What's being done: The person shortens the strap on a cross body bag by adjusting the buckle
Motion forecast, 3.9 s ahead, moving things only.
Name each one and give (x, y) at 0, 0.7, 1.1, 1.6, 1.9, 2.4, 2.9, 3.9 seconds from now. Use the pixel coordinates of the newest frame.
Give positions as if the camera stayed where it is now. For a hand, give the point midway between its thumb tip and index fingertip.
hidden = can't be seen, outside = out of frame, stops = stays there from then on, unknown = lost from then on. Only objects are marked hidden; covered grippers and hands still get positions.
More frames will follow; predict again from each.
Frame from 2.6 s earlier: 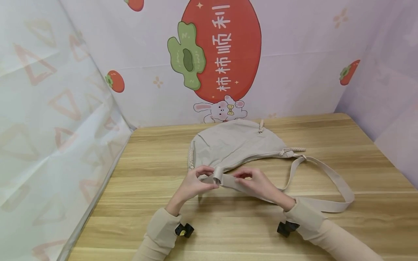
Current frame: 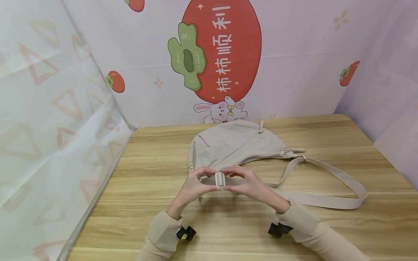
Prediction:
left hand: (219, 182) (214, 180) (209, 182) (210, 182) (211, 181) (212, 181) (208, 181) (209, 179)
right hand: (222, 181) (221, 182) (221, 183) (220, 184) (216, 184) stops

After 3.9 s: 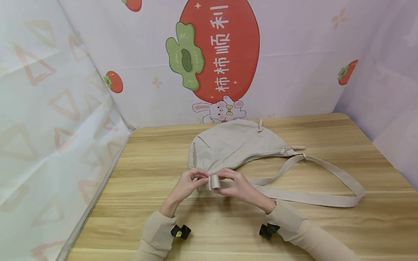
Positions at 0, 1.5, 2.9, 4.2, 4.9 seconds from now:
left hand: (209, 179) (203, 180) (206, 185) (205, 185) (201, 187)
right hand: (213, 185) (211, 186) (209, 184) (215, 186) (231, 183)

